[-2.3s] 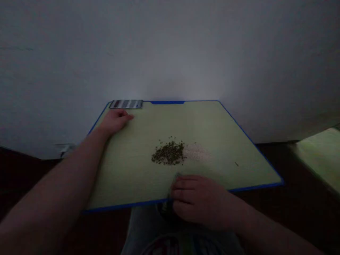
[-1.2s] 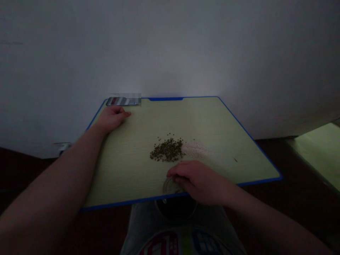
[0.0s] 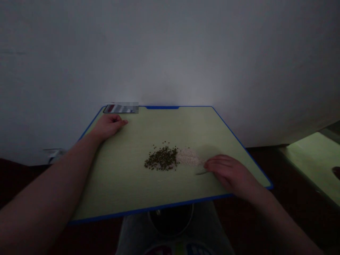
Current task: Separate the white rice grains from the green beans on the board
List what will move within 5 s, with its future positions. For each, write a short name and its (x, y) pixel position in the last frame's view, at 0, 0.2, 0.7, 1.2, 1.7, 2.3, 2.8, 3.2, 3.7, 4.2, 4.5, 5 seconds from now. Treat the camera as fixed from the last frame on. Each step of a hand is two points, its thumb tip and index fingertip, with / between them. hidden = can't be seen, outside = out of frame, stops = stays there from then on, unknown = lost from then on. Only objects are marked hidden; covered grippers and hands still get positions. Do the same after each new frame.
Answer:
clear plastic ruler: (202, 167) (201, 171) (183, 174) (181, 170) (181, 175) (177, 199) (170, 191) (165, 180) (189, 174) (192, 174) (188, 178) (175, 191)
right hand: (216, 169)/(206, 174) (216, 173)/(203, 173) (194, 180)/(182, 176) (193, 177)/(181, 174) (193, 181)/(182, 178) (193, 200)/(181, 203) (182, 199)/(171, 197) (168, 195)/(160, 187) (202, 188)/(189, 182) (206, 185)/(194, 180) (201, 190)/(189, 186) (185, 203)/(176, 200)

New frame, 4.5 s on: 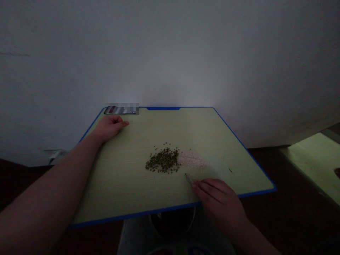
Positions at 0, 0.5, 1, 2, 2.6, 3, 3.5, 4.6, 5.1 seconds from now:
clear plastic ruler: (190, 181) (177, 194) (190, 168) (180, 156) (181, 151) (189, 146) (199, 135) (183, 136) (183, 136)
right hand: (204, 193)/(191, 189) (188, 206)/(179, 203) (202, 170)/(194, 168) (184, 155)/(177, 149) (184, 149)/(177, 143) (191, 144)/(186, 139) (200, 134)/(197, 127) (185, 135)/(180, 129) (184, 136)/(179, 130)

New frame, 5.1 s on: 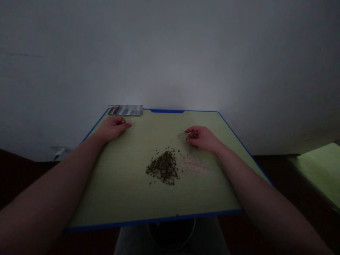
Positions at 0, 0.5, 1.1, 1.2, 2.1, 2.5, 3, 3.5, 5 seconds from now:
clear plastic ruler: (186, 141) (183, 140) (181, 138) (183, 139) (182, 142) (182, 141) (180, 139) (182, 139) (188, 169)
right hand: (187, 141)/(183, 134) (185, 142)/(181, 134) (183, 140)/(180, 129) (184, 141)/(180, 130) (184, 144)/(180, 135) (183, 144)/(180, 133) (181, 143)/(180, 132) (182, 143)/(181, 132) (186, 166)/(179, 165)

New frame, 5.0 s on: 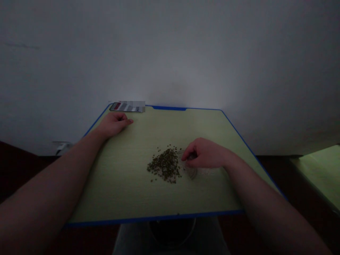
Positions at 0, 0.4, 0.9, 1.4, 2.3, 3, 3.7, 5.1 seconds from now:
clear plastic ruler: (190, 168) (191, 164) (190, 167) (188, 166) (183, 162) (187, 168) (199, 166) (206, 162)
pile of white rice grains: (198, 170) (198, 170) (198, 170) (198, 170) (198, 170) (199, 171) (200, 172) (207, 168)
right hand: (189, 164)/(182, 163) (190, 162)/(183, 161) (190, 164)/(183, 163) (187, 163)/(180, 162) (181, 160)/(175, 158) (191, 170)/(183, 163) (202, 164)/(196, 157) (209, 157)/(203, 152)

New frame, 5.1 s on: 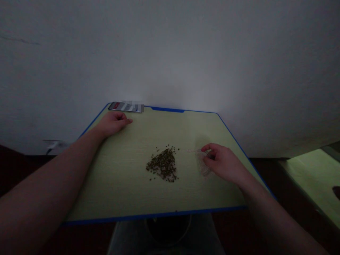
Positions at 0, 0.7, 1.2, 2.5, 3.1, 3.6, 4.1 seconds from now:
clear plastic ruler: (202, 161) (199, 159) (194, 138) (190, 153) (178, 145) (185, 147) (182, 149)
right hand: (205, 157)/(200, 152) (203, 154)/(198, 149) (198, 135)/(193, 138) (195, 149)/(189, 151) (184, 140)/(178, 144) (190, 144)/(184, 147) (187, 145)/(182, 148)

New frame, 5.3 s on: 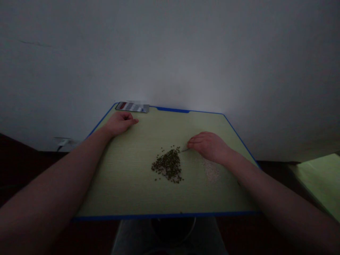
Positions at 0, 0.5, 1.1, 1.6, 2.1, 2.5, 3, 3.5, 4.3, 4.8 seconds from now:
clear plastic ruler: (186, 149) (184, 148) (183, 148) (184, 147) (185, 150) (185, 151) (190, 154) (195, 160) (212, 180) (201, 183)
right hand: (193, 146)/(186, 148) (193, 146)/(186, 147) (193, 146)/(186, 147) (194, 145)/(187, 146) (191, 147)/(186, 149) (192, 148)/(187, 150) (196, 150)/(190, 153) (201, 156)/(194, 158) (226, 183)/(209, 180) (218, 196)/(206, 187)

